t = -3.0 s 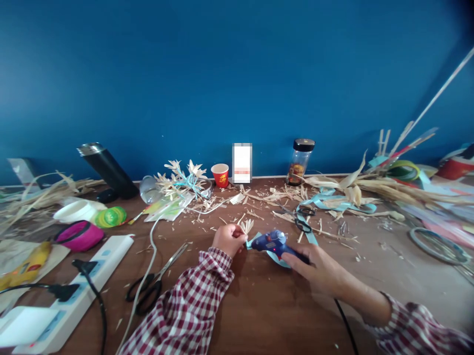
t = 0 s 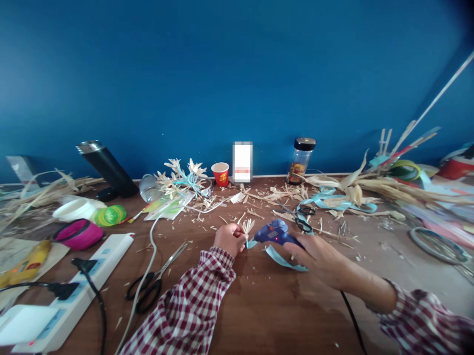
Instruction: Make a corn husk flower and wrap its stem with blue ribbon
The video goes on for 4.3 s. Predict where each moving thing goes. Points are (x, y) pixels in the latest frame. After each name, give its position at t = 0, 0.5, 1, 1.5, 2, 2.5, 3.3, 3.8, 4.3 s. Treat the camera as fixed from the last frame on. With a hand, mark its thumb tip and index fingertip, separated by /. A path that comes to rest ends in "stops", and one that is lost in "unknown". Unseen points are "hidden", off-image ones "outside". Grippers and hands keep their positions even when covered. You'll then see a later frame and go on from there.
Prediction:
blue hot glue gun: (276, 234) (273, 234) (274, 238) (299, 231) (439, 239) (435, 242) stops
short light blue ribbon piece: (252, 244) (252, 244) (251, 244) (256, 239) (258, 238) (260, 231) (262, 234) (264, 237) (264, 240)
left hand: (246, 236)/(246, 236) (248, 235)/(247, 237) (248, 236)/(247, 237) (248, 235)/(247, 236) (255, 232)/(247, 233) (253, 226)/(250, 228) (257, 228)/(256, 227) (257, 230)/(258, 231) (259, 233)/(258, 232)
right hand: (290, 248)/(285, 249) (285, 243)/(283, 246) (288, 247)/(285, 249) (314, 243)/(307, 243) (462, 254)/(469, 248) (392, 249)/(390, 234) (270, 224)/(262, 233) (272, 226)/(267, 235) (270, 230)/(264, 239)

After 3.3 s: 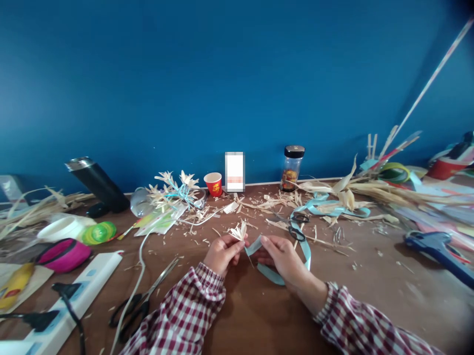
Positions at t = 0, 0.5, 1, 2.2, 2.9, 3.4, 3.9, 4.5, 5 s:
right hand: (260, 236)/(253, 245) (262, 237)/(258, 248) (260, 242)/(255, 252) (260, 246)/(255, 254) (259, 246)/(253, 255) (257, 249)/(250, 256) (258, 248)/(252, 256) (262, 243)/(256, 252) (263, 241)/(258, 248)

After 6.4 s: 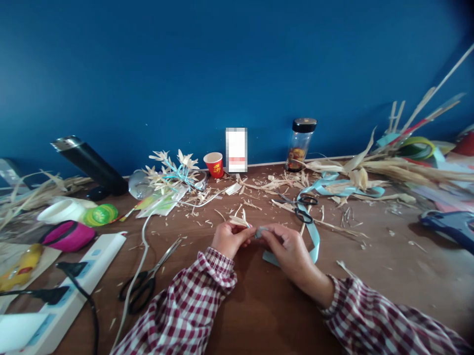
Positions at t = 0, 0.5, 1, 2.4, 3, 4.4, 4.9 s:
corn husk flower: (240, 221) (239, 221) (240, 219) (244, 218) (249, 218) (247, 215) (266, 219)
short light blue ribbon piece: (260, 233) (259, 229) (261, 228) (261, 231) (263, 229) (261, 231) (266, 240)
left hand: (257, 228)/(253, 230) (257, 227)/(253, 231) (257, 226)/(252, 226) (257, 226)/(253, 228) (259, 228)/(256, 228) (257, 226)/(256, 228) (266, 234)/(257, 215)
right hand: (264, 232)/(256, 233) (262, 234)/(256, 232) (258, 238)/(259, 231) (261, 230)/(266, 238) (258, 237)/(264, 231) (261, 230)/(265, 239) (264, 226)/(260, 232)

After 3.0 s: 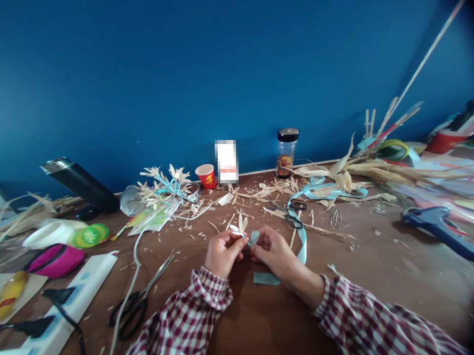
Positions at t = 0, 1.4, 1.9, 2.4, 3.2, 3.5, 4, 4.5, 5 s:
corn husk flower: (239, 228) (238, 225) (256, 228) (259, 225) (260, 225) (261, 225) (260, 225) (253, 222) (243, 225)
short light blue ribbon piece: (253, 239) (251, 241) (257, 249) (259, 245) (258, 244) (259, 245) (261, 247) (255, 242) (248, 250)
left hand: (249, 237)/(247, 238) (247, 235)/(248, 237) (256, 243)/(248, 224) (254, 241)/(255, 253) (258, 247)/(257, 254) (258, 248)/(257, 255) (260, 250)/(258, 258) (252, 240)/(251, 243) (246, 236)/(247, 235)
right hand: (249, 247)/(255, 240) (251, 239)/(256, 249) (253, 236)/(251, 242) (257, 231)/(257, 240) (256, 231)/(257, 239) (256, 231)/(257, 239) (256, 232)/(259, 243) (253, 238)/(251, 237) (248, 245)/(244, 240)

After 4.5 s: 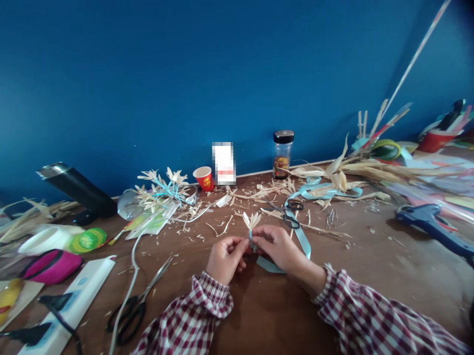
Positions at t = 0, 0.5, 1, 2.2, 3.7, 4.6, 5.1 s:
blue hot glue gun: (426, 218) (426, 218) (426, 218) (426, 218) (458, 222) (340, 242) (260, 256)
corn husk flower: (251, 223) (241, 226) (238, 227) (238, 227) (234, 230) (232, 236) (234, 237)
short light blue ribbon piece: (253, 243) (246, 251) (249, 248) (247, 247) (245, 250) (244, 253) (242, 257)
left hand: (250, 241)/(249, 244) (244, 237)/(245, 236) (244, 237)/(246, 239) (243, 237)/(242, 240) (242, 240)/(236, 238) (239, 242)/(235, 247) (237, 245)/(236, 248)
right hand: (251, 239)/(249, 238) (246, 246)/(242, 241) (249, 250)/(243, 234) (253, 243)/(251, 236) (468, 234)/(463, 221) unknown

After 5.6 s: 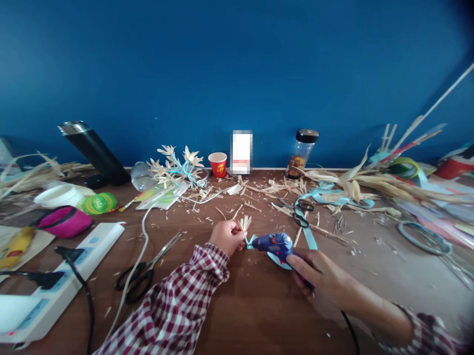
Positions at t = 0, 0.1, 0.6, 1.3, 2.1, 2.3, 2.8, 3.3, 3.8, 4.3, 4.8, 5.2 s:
blue hot glue gun: (278, 246) (277, 246) (281, 240) (279, 241) (282, 241) (280, 241) (278, 240) (282, 239) (282, 238) (282, 236) (280, 237) (285, 241)
right hand: (287, 256)/(291, 273) (285, 256)/(292, 275) (291, 248)/(295, 268) (291, 249)/(296, 268) (292, 248)/(299, 270) (292, 248)/(297, 268) (289, 250)/(297, 273) (293, 247)/(298, 269) (292, 247)/(299, 269) (291, 243)/(300, 267) (291, 243)/(298, 266) (294, 250)/(297, 269)

